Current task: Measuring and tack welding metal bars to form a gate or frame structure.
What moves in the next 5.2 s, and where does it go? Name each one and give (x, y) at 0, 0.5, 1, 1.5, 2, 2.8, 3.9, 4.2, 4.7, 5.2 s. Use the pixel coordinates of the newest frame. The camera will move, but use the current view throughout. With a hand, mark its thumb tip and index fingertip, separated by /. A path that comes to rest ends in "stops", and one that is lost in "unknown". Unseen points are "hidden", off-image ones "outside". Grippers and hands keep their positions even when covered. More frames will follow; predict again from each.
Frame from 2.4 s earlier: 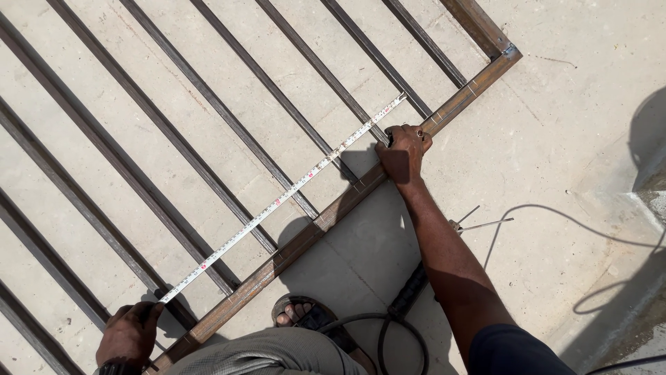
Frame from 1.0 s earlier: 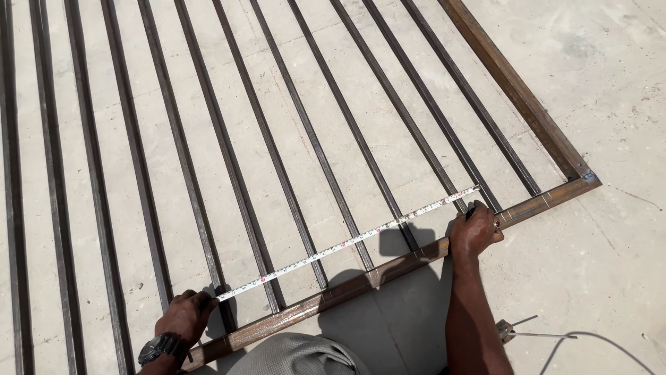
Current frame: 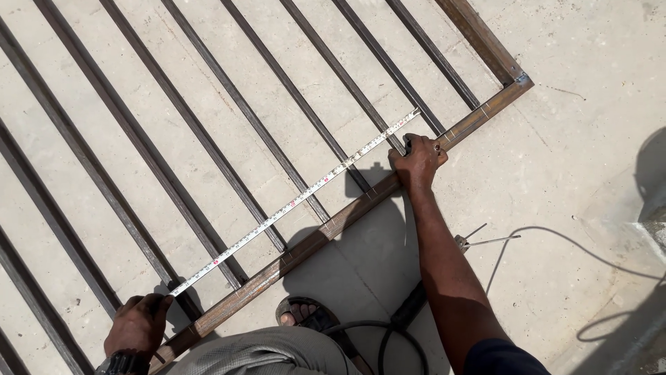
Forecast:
tape measure: (288, 206) (291, 205) (276, 205) (270, 224) (279, 221) (282, 220) (191, 263) (225, 243) (243, 246) (253, 240)
left hand: (170, 299)/(162, 301) (170, 299)/(161, 301) (155, 305)/(145, 310) (169, 304)/(160, 306) (178, 299)/(168, 298) (179, 298)/(169, 298) (114, 322)/(111, 319) (118, 322)/(116, 330) (152, 313)/(143, 318) (162, 308)/(153, 312)
right hand: (393, 155)/(408, 140) (398, 155)/(404, 149) (391, 158)/(405, 143) (358, 190)/(368, 178) (360, 186)/(369, 181) (363, 184)/(369, 178) (229, 166)/(236, 158) (290, 205)/(300, 202) (312, 219)/(326, 215) (314, 218)/(323, 211)

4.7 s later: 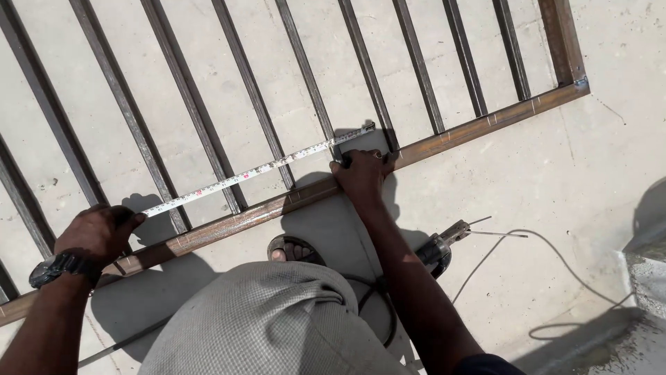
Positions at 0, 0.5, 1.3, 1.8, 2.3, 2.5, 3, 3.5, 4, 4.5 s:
tape measure: (250, 174) (262, 171) (264, 170) (215, 175) (230, 176) (231, 174) (230, 174) (231, 173) (232, 173) (220, 148)
left hand: (143, 217)/(130, 219) (155, 215)/(142, 216) (156, 214)/(143, 216) (119, 226)/(106, 228) (138, 220)/(124, 221) (138, 217)/(124, 219) (134, 216)/(118, 215) (135, 214)/(121, 213) (134, 213)/(121, 212) (115, 202)/(103, 202)
right hand: (333, 167)/(348, 166) (335, 166)/(347, 162) (338, 165)/(354, 160) (324, 172)/(341, 160) (282, 188)/(298, 179) (280, 188)/(298, 178) (284, 185)/(298, 179) (292, 180)/(302, 179) (291, 182)/(304, 174) (285, 182)/(301, 172)

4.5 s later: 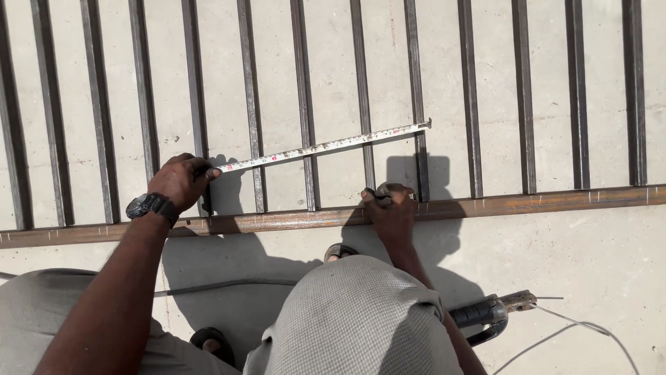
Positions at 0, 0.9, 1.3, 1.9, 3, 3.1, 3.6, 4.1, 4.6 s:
tape measure: (314, 150) (416, 151) (410, 181) (407, 184) stops
thin square metal bar: (304, 104) (304, 104) (309, 122) (307, 123) (307, 123) (307, 123) (308, 124) (310, 125) (309, 119)
left hand: (220, 172)/(209, 169) (300, 181)/(289, 182) (314, 210)/(306, 202) (313, 212)/(304, 200) (313, 210)/(308, 204) stops
right hand: (363, 197)/(379, 192) (487, 171)/(489, 154) (472, 191)/(479, 175) stops

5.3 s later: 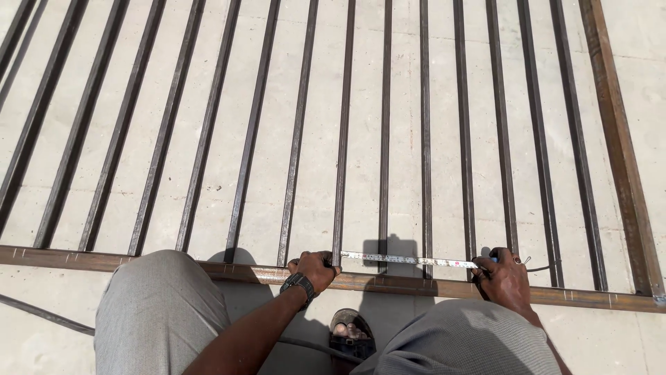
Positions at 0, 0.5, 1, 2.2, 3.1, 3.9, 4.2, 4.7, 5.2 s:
tape measure: (418, 260) (421, 246) (416, 210) (360, 181) (376, 248) (375, 247) (375, 246) (378, 232) (323, 232)
thin square metal bar: (344, 133) (340, 140) (337, 147) (336, 133) (274, 191) (272, 197) (273, 196) (272, 192) (255, 188)
left hand: (339, 270)/(334, 267) (339, 271)/(331, 260) (338, 272)/(332, 262) (338, 275)/(333, 266) (291, 265)/(275, 255) (292, 268)/(281, 263) (295, 270)/(283, 263) (286, 262)/(280, 257) (287, 261)/(234, 246)
right hand: (473, 272)/(476, 263) (474, 273)/(481, 264) (452, 260)/(458, 252) (358, 260)/(362, 254) (434, 259)/(438, 249) (436, 260)/(439, 251) (438, 262)/(441, 251) (434, 256)/(441, 247) (378, 248)/(382, 236)

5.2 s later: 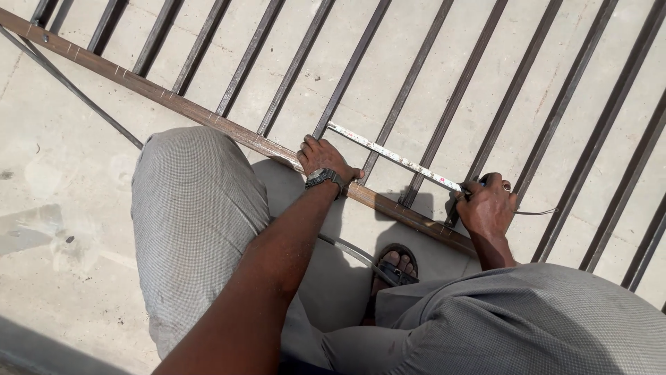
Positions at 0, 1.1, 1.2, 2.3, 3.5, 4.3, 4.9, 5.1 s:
tape measure: (404, 161) (410, 164) (410, 164) (364, 135) (370, 137) (323, 108) stops
left hand: (362, 175)/(315, 141) (360, 176)/(323, 147) (360, 176)/(324, 147) (324, 150)/(274, 118) (323, 152)/(279, 122) (323, 149)/(280, 112) stops
right hand: (455, 198)/(465, 188) (465, 199)/(475, 190) (467, 199)/(475, 189) (418, 165)/(427, 155) (426, 168)/(433, 158) (375, 139)/(384, 128) stops

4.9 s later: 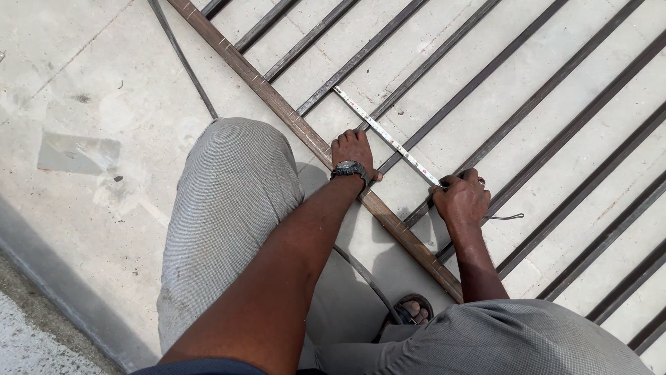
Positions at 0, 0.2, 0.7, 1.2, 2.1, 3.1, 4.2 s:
tape measure: (393, 143) (394, 142) (393, 141) (394, 143) (397, 146) (398, 125) (353, 114)
left hand: (380, 180)/(355, 134) (380, 176)/(354, 131) (348, 127)/(346, 117) (350, 144)/(313, 103) (351, 144)/(320, 96) (338, 130)/(323, 105) (314, 109)/(276, 57)
right hand: (433, 191)/(445, 183) (433, 191)/(445, 183) (434, 190)/(444, 182) (434, 192)/(446, 184) (438, 195)/(450, 187) (441, 175)/(454, 167) (395, 161)/(405, 153)

